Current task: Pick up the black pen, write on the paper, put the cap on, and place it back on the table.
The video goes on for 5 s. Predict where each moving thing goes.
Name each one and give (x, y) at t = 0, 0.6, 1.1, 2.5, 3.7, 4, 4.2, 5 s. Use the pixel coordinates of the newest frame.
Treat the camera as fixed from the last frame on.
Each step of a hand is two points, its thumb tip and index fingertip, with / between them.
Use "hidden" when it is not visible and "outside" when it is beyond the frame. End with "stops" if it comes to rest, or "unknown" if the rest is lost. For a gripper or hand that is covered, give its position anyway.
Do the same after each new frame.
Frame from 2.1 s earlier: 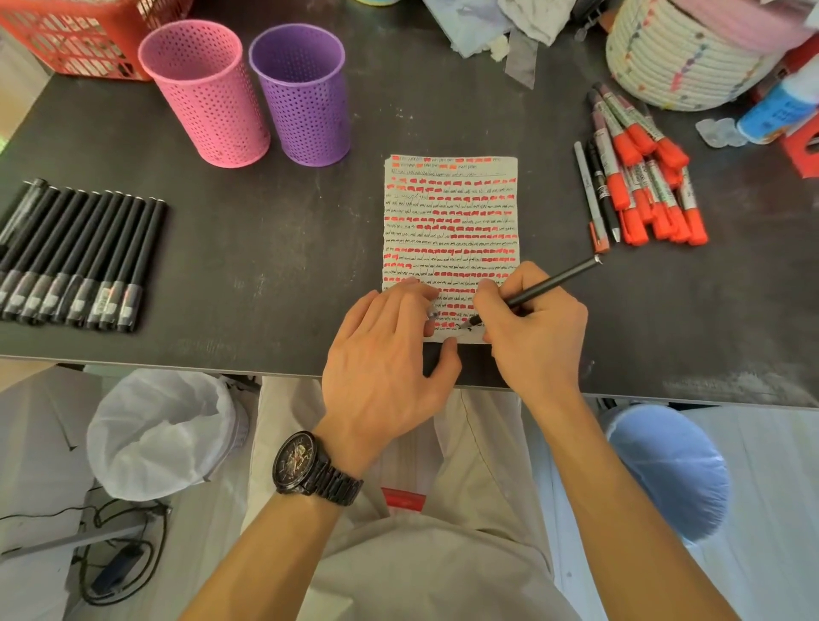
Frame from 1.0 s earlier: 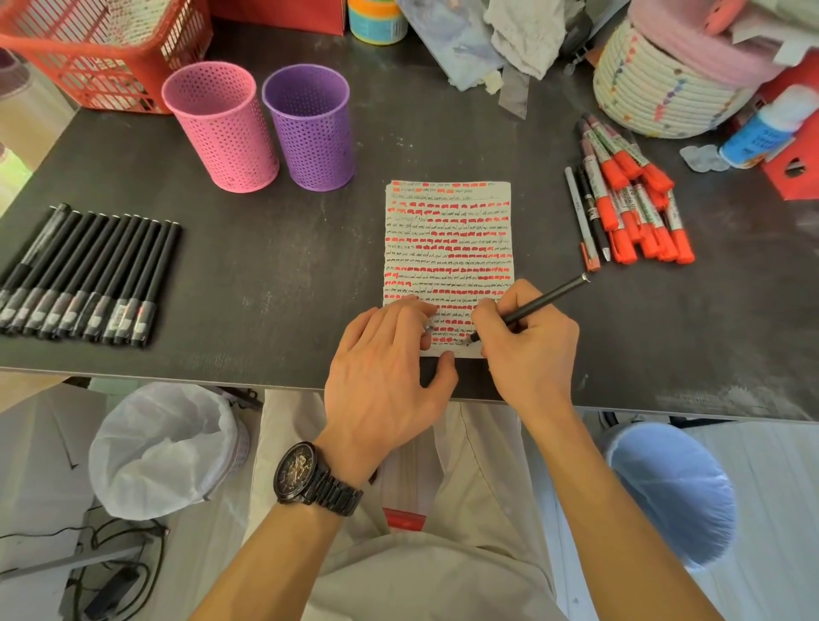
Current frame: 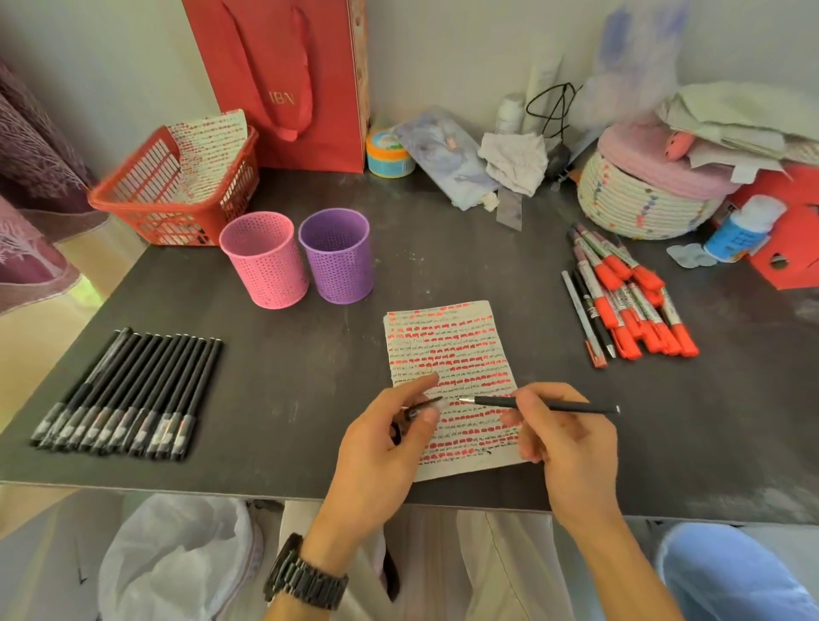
black capped pen: (540, 405) (533, 416) (502, 420) (4, 387) (74, 379) stops
black pen cap: (421, 406) (430, 413) (435, 422) outside hidden hidden hidden hidden
slim gray pen with red end: (582, 318) (582, 318) (582, 318) (582, 318) (582, 318) (582, 318) (582, 318) (565, 306)
small red and clear pen cap: (595, 353) (595, 353) (595, 353) (595, 353) (595, 353) (595, 353) (591, 357) (575, 372)
left hand: (432, 410)/(438, 378) (435, 420)/(446, 402) (445, 427)/(454, 402) outside (62, 400)/(64, 379) (302, 395)/(307, 365) (417, 387)/(410, 355) (418, 377)/(414, 341)
right hand: (527, 397)/(513, 396) (518, 412)/(507, 403) (483, 418)/(485, 404) (318, 444)/(328, 410) (267, 458)/(279, 401) (414, 370)/(414, 345) (550, 336)/(556, 315) (572, 323)/(592, 322)

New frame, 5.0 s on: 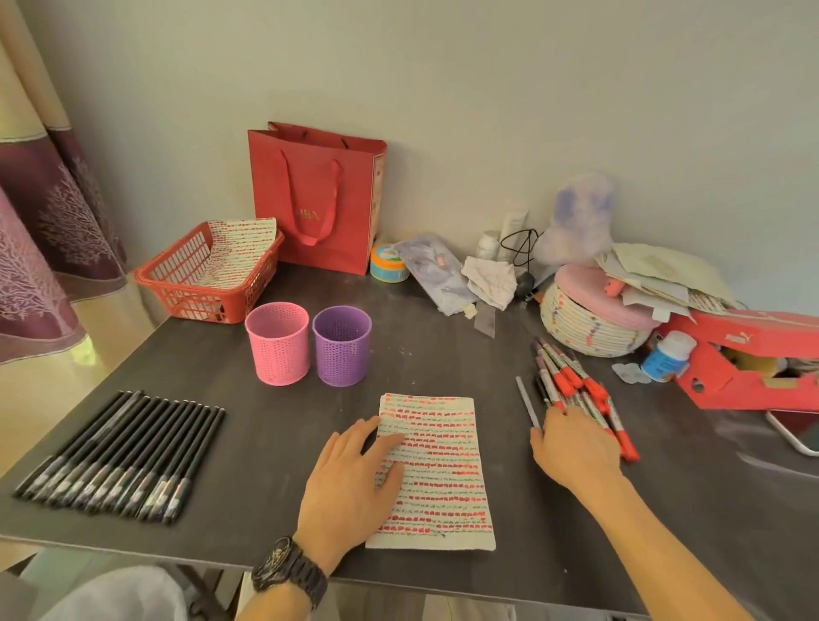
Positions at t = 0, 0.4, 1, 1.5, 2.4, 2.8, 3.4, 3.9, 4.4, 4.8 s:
slim gray pen with red end: (529, 406) (549, 426) (499, 589) (507, 582) (495, 493) (495, 493) (500, 491) (488, 476) (481, 491) (466, 501)
small red and clear pen cap: (536, 466) (529, 472) (422, 586) hidden hidden hidden hidden hidden (389, 522) (402, 524)
left hand: (400, 460)/(399, 426) (392, 452)/(395, 429) (440, 594)/(425, 610) (491, 602)/outside (436, 537)/(408, 514) (438, 534)/(408, 515) (436, 537)/(411, 502) (397, 484)/(404, 480) (427, 521)/(431, 494) (423, 529)/(424, 493)
right hand: (534, 422)/(551, 422) (539, 448)/(524, 457) (455, 564)/(437, 575) (496, 544)/(488, 582) (456, 493)/(467, 519) (457, 494)/(467, 519) (465, 474)/(470, 509) (495, 473)/(485, 480) (476, 484)/(471, 490) (458, 497)/(450, 493)

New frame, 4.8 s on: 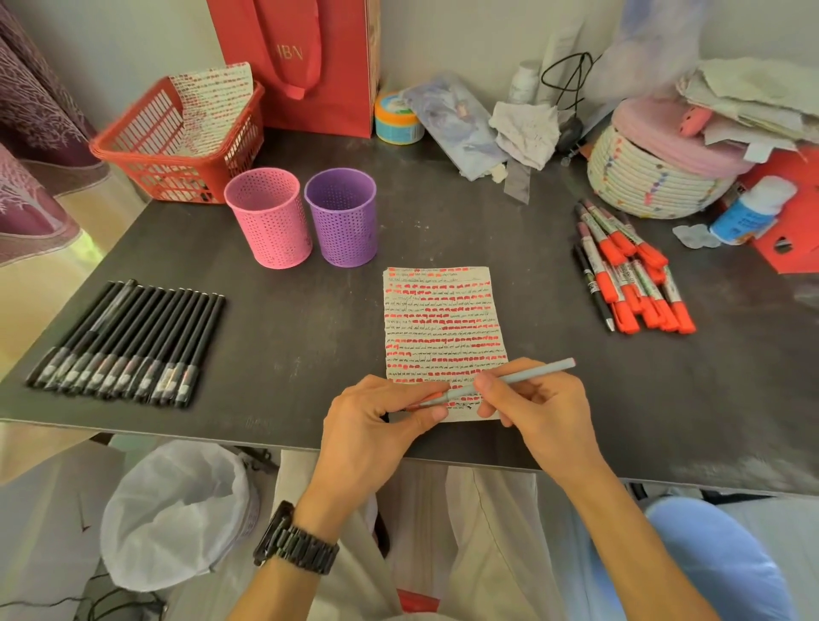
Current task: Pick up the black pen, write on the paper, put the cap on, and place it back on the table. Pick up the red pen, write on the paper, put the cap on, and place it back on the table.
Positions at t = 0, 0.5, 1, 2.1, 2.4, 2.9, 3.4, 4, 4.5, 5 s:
slim gray pen with red end: (493, 383) (481, 389) (679, 553) hidden hidden hidden hidden hidden hidden hidden
small red and clear pen cap: (420, 405) (412, 400) (632, 504) hidden hidden hidden hidden hidden hidden hidden
black retractable pen: (592, 288) (592, 288) (592, 288) (592, 288) (592, 288) (592, 288) (588, 273) (590, 281) (460, 390) (453, 423)
left hand: (444, 409)/(444, 373) (443, 410)/(446, 381) (578, 407)/(598, 390) (751, 465)/(764, 428) (756, 467)/(770, 430) (670, 431)/(701, 390) (394, 360)/(387, 331) (392, 357)/(390, 322) (435, 289)/(465, 297) (438, 320)/(454, 347)
right hand: (482, 377)/(474, 373) (541, 368)/(534, 371) (739, 612)/(718, 598) (648, 575)/(654, 579) (675, 585)/(678, 572) outside (594, 304)/(597, 291) (601, 305)/(620, 313) (486, 457)/(472, 455) (460, 470)/(453, 487)

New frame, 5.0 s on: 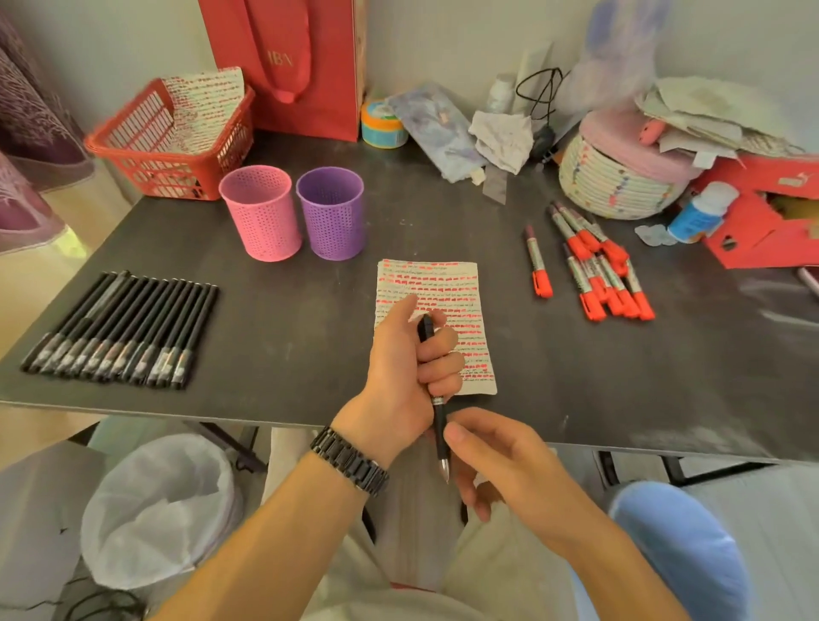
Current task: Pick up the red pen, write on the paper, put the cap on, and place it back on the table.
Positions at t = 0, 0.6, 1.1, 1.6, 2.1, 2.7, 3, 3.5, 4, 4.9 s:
black retractable pen: (436, 397) (532, 338) (520, 356) (512, 357) (514, 352) (570, 359) (566, 359) (547, 371) (544, 393) (628, 593)
left hand: (422, 303)/(437, 325) (440, 380)/(425, 325) (445, 392)/(431, 353) (445, 392)/(431, 352) (446, 393)/(430, 352) (447, 389)/(433, 353) (445, 392)/(432, 356) (445, 393)/(431, 354) (445, 393)/(432, 355) (669, 443)/(687, 394)
right hand: (442, 429)/(436, 446) (470, 332)/(478, 335) (467, 356)/(473, 368) (463, 356)/(473, 371) (467, 354)/(478, 371) (553, 324)/(519, 341) (586, 311)/(544, 321) (604, 341)/(542, 331) (599, 338)/(569, 384) (648, 595)/(627, 579)

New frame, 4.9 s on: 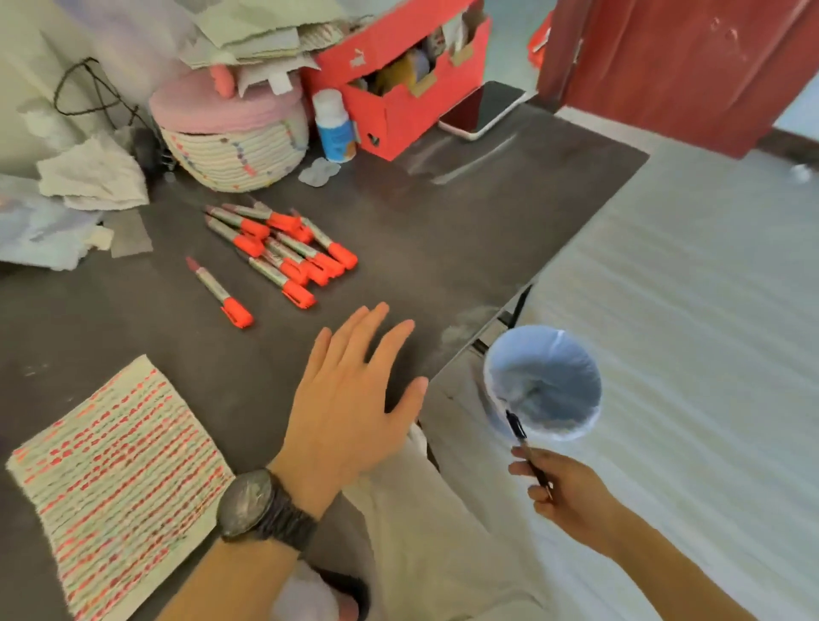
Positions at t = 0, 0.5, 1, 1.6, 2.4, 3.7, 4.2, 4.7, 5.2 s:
black retractable pen: (527, 449) (520, 418) (518, 392) (518, 392) (518, 392) (518, 392) (518, 392) (518, 392) hidden
red marker: (219, 292) (219, 292) (219, 292) (219, 292) (219, 292) (223, 550) (330, 488) (338, 521) (287, 367)
red marker cap: (237, 312) (237, 312) (237, 312) (237, 312) hidden outside outside outside outside
left hand: (422, 378)/(409, 319) (460, 330)/(454, 286) (457, 328)/(451, 286) (431, 344)/(435, 309) (78, 528)/(40, 493) (87, 600)/(142, 567) (216, 584)/outside (229, 571)/outside outside
right hand: (525, 460)/(509, 459) (522, 415)/(514, 415) (505, 431)/(519, 420) (502, 378)/(494, 372) (211, 346)/(200, 307) (198, 580)/(201, 573) (235, 501)/(213, 540) (233, 508)/(291, 540) (237, 365)/(185, 450)

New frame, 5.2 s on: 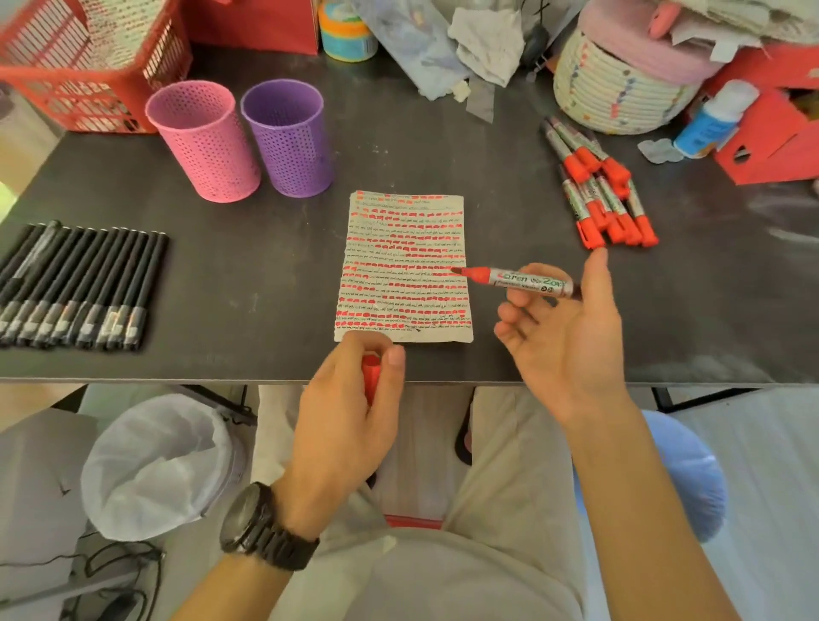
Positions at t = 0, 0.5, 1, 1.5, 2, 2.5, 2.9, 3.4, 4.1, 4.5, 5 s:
red marker: (522, 282) (500, 293) (511, 308) (505, 310) (503, 310) (503, 309) (525, 303) (531, 327) (514, 437) (488, 451) (450, 474)
red marker cap: (371, 376) (426, 401) (431, 402) (430, 404) (429, 401) (428, 402) (428, 401) (377, 395) (384, 462) (402, 461) (392, 469)
left hand: (399, 350)/(393, 362) (435, 368)/(435, 334) (437, 367)/(433, 332) (437, 365)/(432, 333) (436, 366)/(431, 330) (437, 365)/(430, 331) (438, 366)/(433, 332) (404, 359)/(414, 355) (411, 470)/(411, 438) (429, 469)/(421, 444) (415, 482)/(422, 455)
right hand: (594, 247)/(525, 273) (456, 259)/(452, 272) (452, 287)/(465, 307) (447, 286)/(458, 306) (447, 286)/(458, 307) (451, 286)/(460, 305) (468, 283)/(483, 306) (517, 292)/(487, 302) (527, 403)/(510, 445) (492, 422)/(476, 450) (456, 465)/(451, 489)

